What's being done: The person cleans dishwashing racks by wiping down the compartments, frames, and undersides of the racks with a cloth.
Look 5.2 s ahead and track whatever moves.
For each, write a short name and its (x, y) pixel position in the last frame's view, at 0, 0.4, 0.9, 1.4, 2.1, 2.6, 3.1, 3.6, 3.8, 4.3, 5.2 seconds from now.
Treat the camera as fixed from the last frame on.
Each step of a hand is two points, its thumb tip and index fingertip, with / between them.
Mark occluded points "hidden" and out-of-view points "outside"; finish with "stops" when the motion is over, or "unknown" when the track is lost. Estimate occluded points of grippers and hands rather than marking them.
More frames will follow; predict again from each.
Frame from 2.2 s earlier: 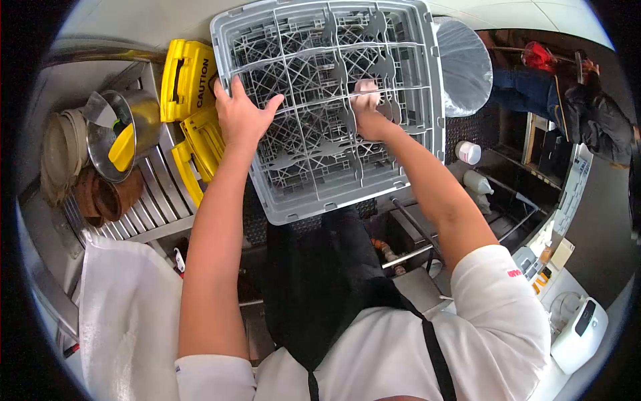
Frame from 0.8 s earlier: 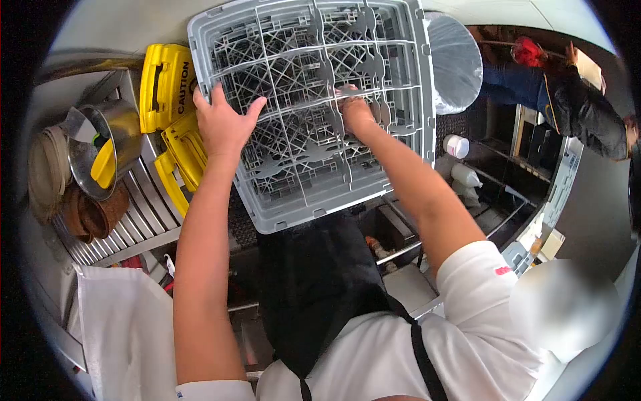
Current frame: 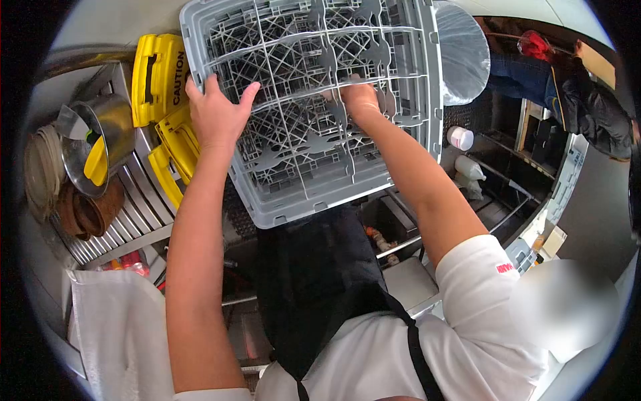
pink cleaning cloth: (347, 87) (354, 80) (355, 80) (361, 93) (347, 98) (359, 99) (384, 98) (381, 98) (376, 97) (382, 85) (367, 57)
left hand: (254, 84)/(212, 76) (251, 84)/(213, 79) (247, 81)/(212, 81) (247, 80)/(213, 81) (248, 79)/(213, 81) (250, 77)/(213, 77) (240, 78)/(211, 81) stops
right hand: (341, 82)/(352, 85) (341, 82)/(347, 79) (337, 78)/(345, 80) (348, 96)/(350, 94) (342, 105)/(340, 104) (342, 105)/(341, 103) (386, 130)/(389, 121) (387, 121)/(386, 119) (384, 116)/(380, 114) (397, 99)/(380, 98) (377, 67)/(372, 67)

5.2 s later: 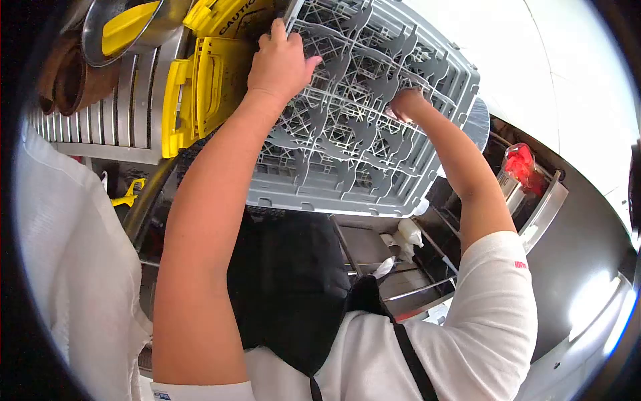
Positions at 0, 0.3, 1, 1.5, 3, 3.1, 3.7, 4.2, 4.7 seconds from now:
pink cleaning cloth: (403, 103) (418, 113) (433, 107) (437, 104) (430, 93) (434, 95) (467, 117) (440, 61) (444, 66)
left hand: (317, 57)/(291, 41) (318, 56)/(293, 40) (330, 62)/(299, 36) (324, 62)/(298, 36) (322, 59)/(295, 37) (324, 59)/(296, 38) (322, 56)/(295, 37) (324, 55)/(295, 37) (333, 54)/(301, 35)
right hand: (406, 115)/(401, 113) (420, 122)/(413, 115) (438, 99)/(421, 104) (437, 108)/(423, 107) (445, 96)/(444, 81) (446, 98)/(446, 90) (469, 118)/(463, 106) (437, 57)/(436, 59) (449, 53)/(444, 62)

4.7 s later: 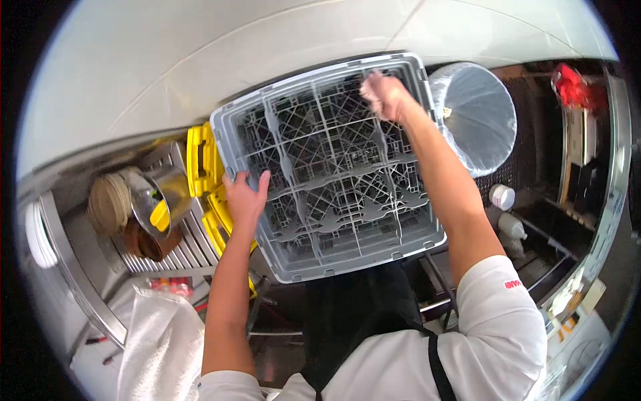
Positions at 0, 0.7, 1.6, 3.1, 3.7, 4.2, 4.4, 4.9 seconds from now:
pink cleaning cloth: (373, 90) (372, 72) (387, 141) (451, 146) (448, 146) (461, 151) (454, 151) (445, 298)
metal mesh strainer with black handle: hidden hidden hidden (439, 165) (438, 174) (451, 210) (461, 231) (555, 174)
left hand: (267, 174)/(245, 173) (266, 175)/(244, 175) (266, 173)/(246, 174) (449, 151)/(450, 133) (445, 151)/(446, 133) (462, 154)/(464, 140) (458, 160)/(458, 142) (468, 293)/(467, 270)
right hand: (369, 73)/(366, 89) (374, 100)/(373, 92) (389, 149)/(390, 148) (442, 180)/(443, 183) (454, 169)/(454, 165) (450, 231)/(449, 232) (450, 259)/(448, 261) (507, 262)/(495, 261)

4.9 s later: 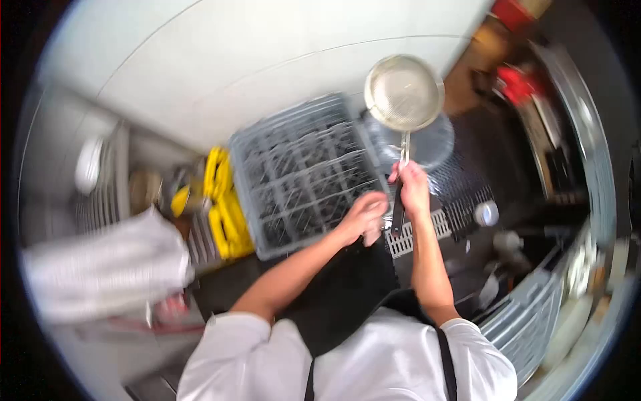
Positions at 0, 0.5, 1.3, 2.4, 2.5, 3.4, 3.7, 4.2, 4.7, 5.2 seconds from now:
pink cleaning cloth: (374, 223) (268, 234) (261, 245) outside outside outside outside outside (391, 375) (401, 337)
metal mesh strainer with black handle: (404, 94) (241, 120) (249, 293) hidden hidden hidden hidden hidden hidden hidden
left hand: (386, 206)/(387, 197) (306, 273)/(285, 248) (267, 292)/(275, 295) outside outside outside outside outside (401, 353)/(405, 348) (401, 334)/(406, 326)
right hand: (401, 163)/(394, 169) (285, 250)/(271, 243) (254, 239)/(253, 235) outside outside outside outside outside (373, 389)/(384, 393) (401, 349)/(419, 350)

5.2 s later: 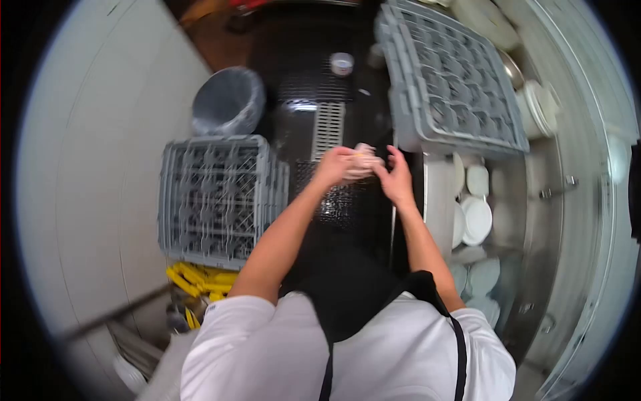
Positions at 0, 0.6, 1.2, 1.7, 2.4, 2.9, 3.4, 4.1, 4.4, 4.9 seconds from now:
pink cleaning cloth: (363, 161) (339, 168) (365, 187) (241, 203) (247, 147) (237, 164) stops
left hand: (357, 160)/(354, 154) (339, 159)/(345, 159) (363, 183)/(364, 180) (238, 200)/(244, 192) (234, 192)/(226, 188) (200, 182)/(193, 193) stops
right hand: (377, 165)/(389, 148) (491, 273)/(483, 273) (513, 217)/(511, 214) (519, 248)/(516, 239) (244, 147)/(245, 143) (239, 153)/(234, 155) (237, 153)/(232, 156) (233, 156)/(229, 159) (233, 150)/(226, 154) (234, 148)/(227, 152)

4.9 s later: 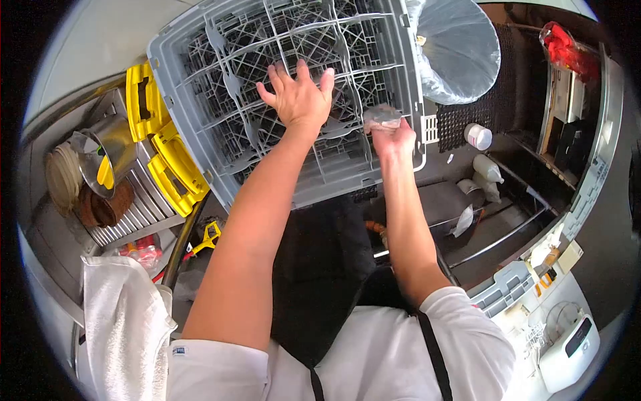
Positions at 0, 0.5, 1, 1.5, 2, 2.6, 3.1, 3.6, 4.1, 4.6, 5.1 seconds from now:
pink cleaning cloth: (382, 119) (407, 101) (386, 124) (378, 126) (90, 163) (103, 130) (76, 165) (243, 84) (290, 78) (292, 77) (286, 67)
left hand: (328, 71)/(300, 61) (332, 73)/(300, 64) (341, 79)/(301, 67) (338, 84)/(295, 63) (86, 164)/(87, 162) (107, 126)/(106, 127) (66, 165)/(69, 163) (235, 135)/(230, 113) (249, 80)/(217, 67) (247, 78)/(217, 60) (245, 81)/(218, 61)
right hand: (401, 112)/(393, 103) (397, 115)/(398, 118) (378, 124)/(385, 123) (383, 109)/(384, 115) (300, 139)/(294, 133) (338, 203)/(339, 193) (306, 190)/(304, 187) (243, 83)/(251, 70) (292, 50)/(279, 66) (289, 47)/(282, 62) (275, 54)/(269, 61)

